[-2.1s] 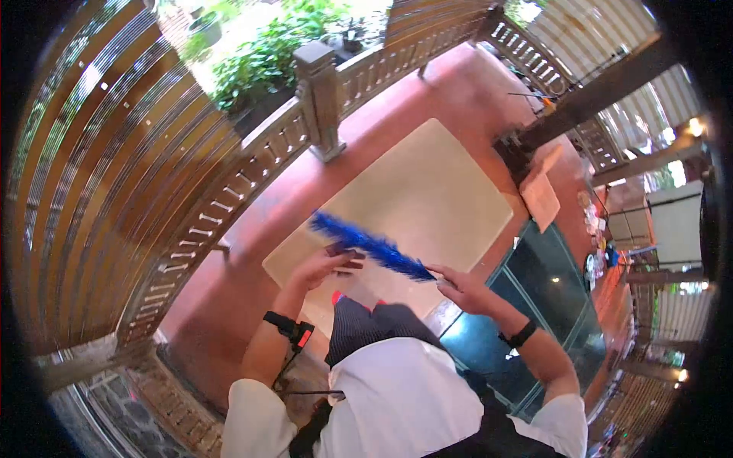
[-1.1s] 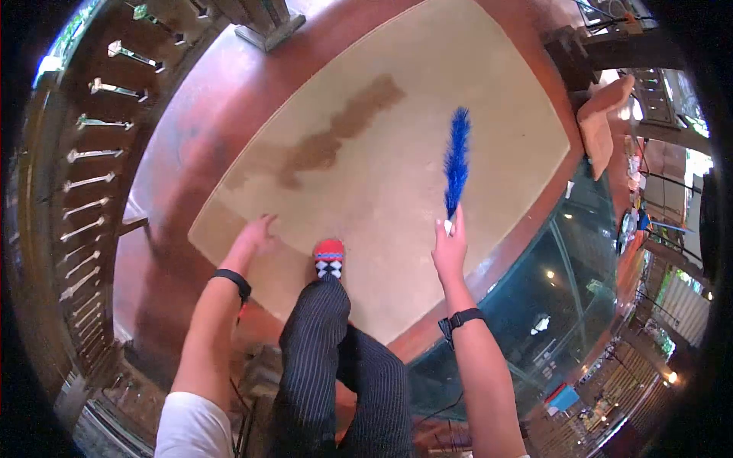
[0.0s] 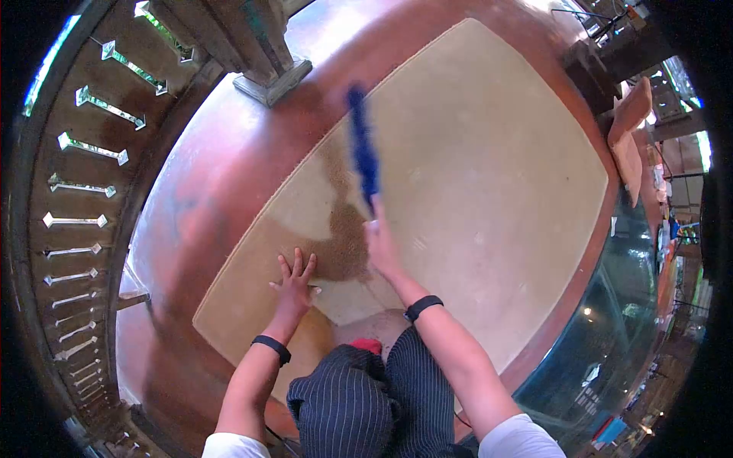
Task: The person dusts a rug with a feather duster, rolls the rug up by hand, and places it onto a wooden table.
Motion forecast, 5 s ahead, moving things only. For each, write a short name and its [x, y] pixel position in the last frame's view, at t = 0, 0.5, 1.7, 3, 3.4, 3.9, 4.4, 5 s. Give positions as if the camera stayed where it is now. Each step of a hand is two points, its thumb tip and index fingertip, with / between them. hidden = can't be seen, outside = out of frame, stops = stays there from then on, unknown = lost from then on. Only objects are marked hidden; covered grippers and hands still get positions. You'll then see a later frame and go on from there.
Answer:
blue feather duster: [365, 158] [275, 222] [373, 141] [356, 144] [383, 205] [530, 270] [506, 263] [530, 325]
left hand: [319, 292]/[315, 256] [313, 288]/[314, 256] [318, 293]/[314, 255] [315, 293]/[314, 256] [309, 267]/[320, 238] [368, 264]/[381, 233] [361, 253]/[372, 231] [373, 249]/[379, 231]
right hand: [370, 221]/[380, 193] [322, 254]/[313, 231] [412, 185]/[404, 171] [378, 199]/[378, 181] [426, 249]/[418, 229] [509, 311]/[520, 302] [493, 316]/[506, 304] [496, 343]/[504, 339]

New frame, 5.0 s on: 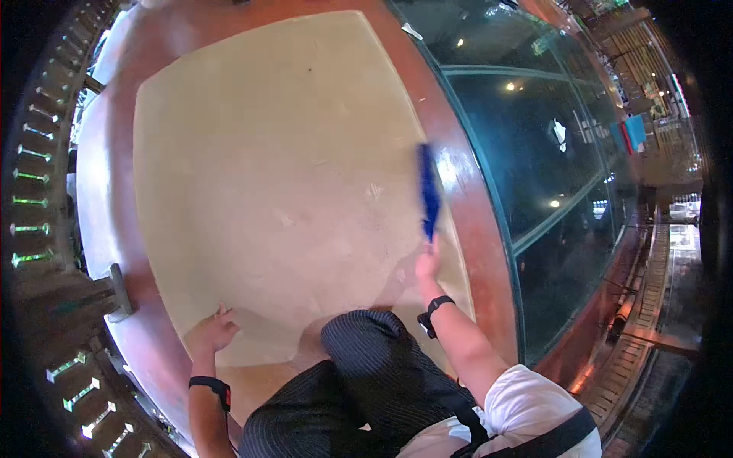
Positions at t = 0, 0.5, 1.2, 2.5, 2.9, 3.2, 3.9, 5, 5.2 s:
blue feather duster: [429, 197] [306, 258] hidden hidden hidden hidden [358, 74] [309, 115] [312, 128]
left hand: [236, 327]/[231, 309] [213, 407]/[181, 374] unknown
right hand: [419, 246]/[424, 233] [389, 289]/[373, 265] unknown

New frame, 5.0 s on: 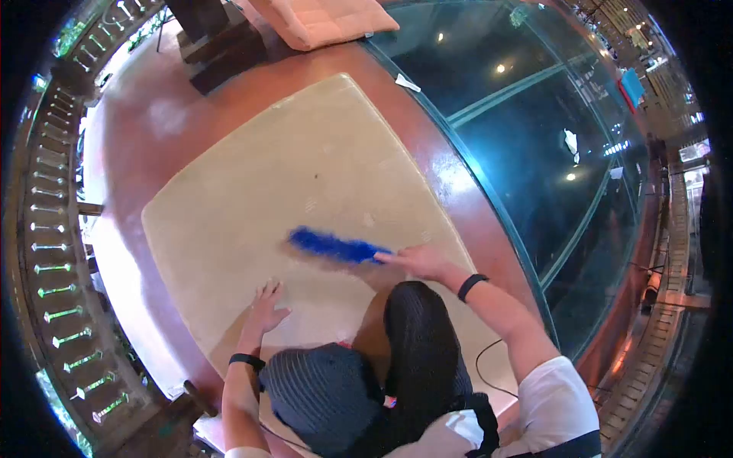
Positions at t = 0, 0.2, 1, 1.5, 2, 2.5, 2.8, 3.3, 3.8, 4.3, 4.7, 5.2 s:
blue feather duster: [339, 247] [342, 247] [364, 227] [369, 197] [413, 138] [340, 146] [343, 139] [363, 115] [381, 76] [411, 92] [384, 136] [231, 236]
left hand: [289, 311]/[281, 285] [292, 310]/[284, 285] [292, 279]/[294, 251] [291, 279]/[295, 250] [295, 280]/[298, 250] [295, 280]/[297, 251] [293, 261]/[293, 235] [328, 208]/[323, 166] [329, 204]/[324, 165] [328, 205]/[323, 165] [314, 220]/[311, 188] [258, 337]/[229, 315]
right hand: [405, 263]/[379, 254] [397, 266]/[372, 257] [414, 238]/[396, 225] [418, 226]/[400, 212] [432, 182]/[427, 162] [380, 178]/[368, 160] [382, 179]/[368, 161] [393, 161]/[384, 140] [395, 120]/[391, 100] [410, 132]/[412, 114] [413, 190]/[415, 167] [283, 247]/[278, 234]

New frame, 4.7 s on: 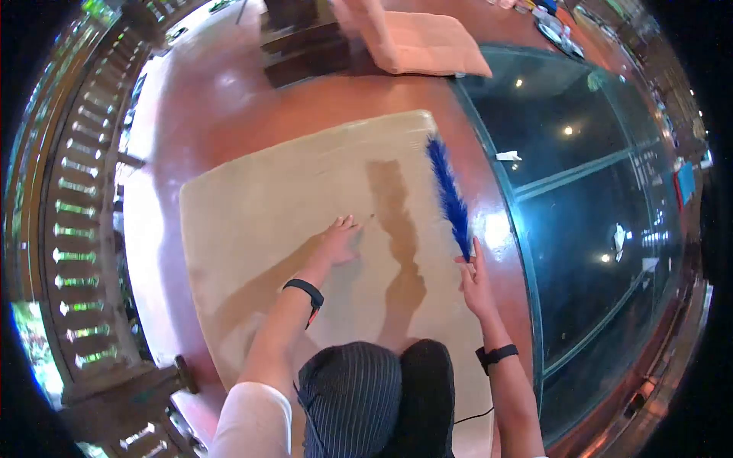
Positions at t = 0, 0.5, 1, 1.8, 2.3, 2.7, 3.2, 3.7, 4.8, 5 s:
blue feather duster: [452, 203] [267, 255] [222, 329] [225, 238] [262, 159] [212, 278] [302, 139] [187, 245] hidden hidden
left hand: [356, 260]/[361, 226] [264, 346]/[242, 316] [264, 347]/[246, 325] [243, 315]/[218, 291] unknown
right hand: [463, 269]/[472, 245] [319, 287]/[317, 271] [252, 316]/[247, 310] [269, 245]/[263, 236] [289, 187]/[292, 177] [243, 256]/[240, 251] [312, 181]/[322, 174] [230, 265]/[233, 252] unknown

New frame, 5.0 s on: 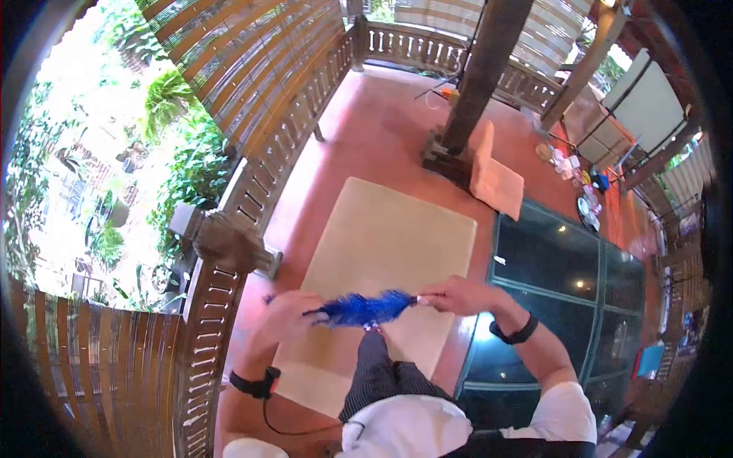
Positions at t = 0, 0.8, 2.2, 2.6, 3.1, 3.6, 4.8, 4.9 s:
blue feather duster: [357, 309] [352, 257] [452, 198] [436, 164] [398, 180] [391, 211] [375, 212] [378, 219]
left hand: [320, 318]/[324, 309] [395, 276]/[405, 264] [474, 197]/[475, 182] [444, 174]/[444, 172] [426, 207]/[422, 206] [421, 222]/[412, 224] [376, 211]/[372, 220] [373, 220]/[368, 227]
right hand: [424, 300]/[417, 296] [447, 276]/[442, 276] [502, 189]/[495, 192] [483, 144]/[477, 145] [428, 156]/[422, 157] [405, 189]/[404, 191] [390, 189]/[391, 190] [398, 195]/[398, 197]

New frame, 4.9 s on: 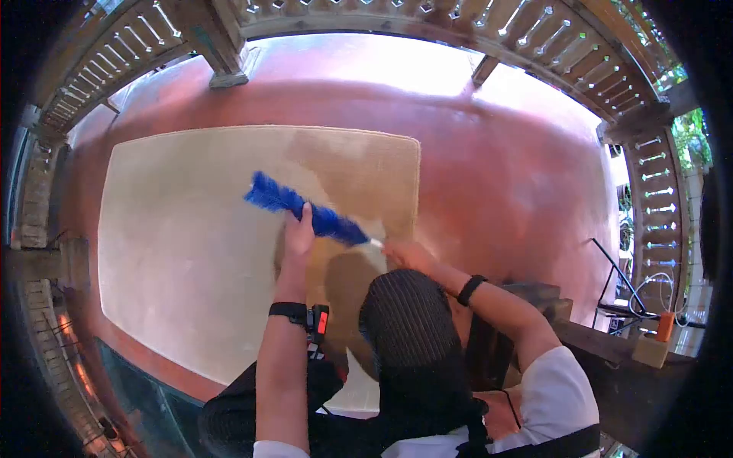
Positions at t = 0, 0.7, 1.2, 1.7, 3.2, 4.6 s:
blue feather duster: [313, 216] [374, 219] [394, 204] [455, 187] [380, 215] outside
left hand: [309, 206]/[298, 202] [316, 264]/[303, 260] [334, 278]/[322, 266] [362, 276]/[351, 257] [354, 261]/[349, 255] outside/[351, 422]
right hand: [387, 254]/[387, 256] [428, 242]/[424, 224] [434, 240]/[428, 224] [456, 230]/[461, 223] [424, 264]/[414, 246] outside

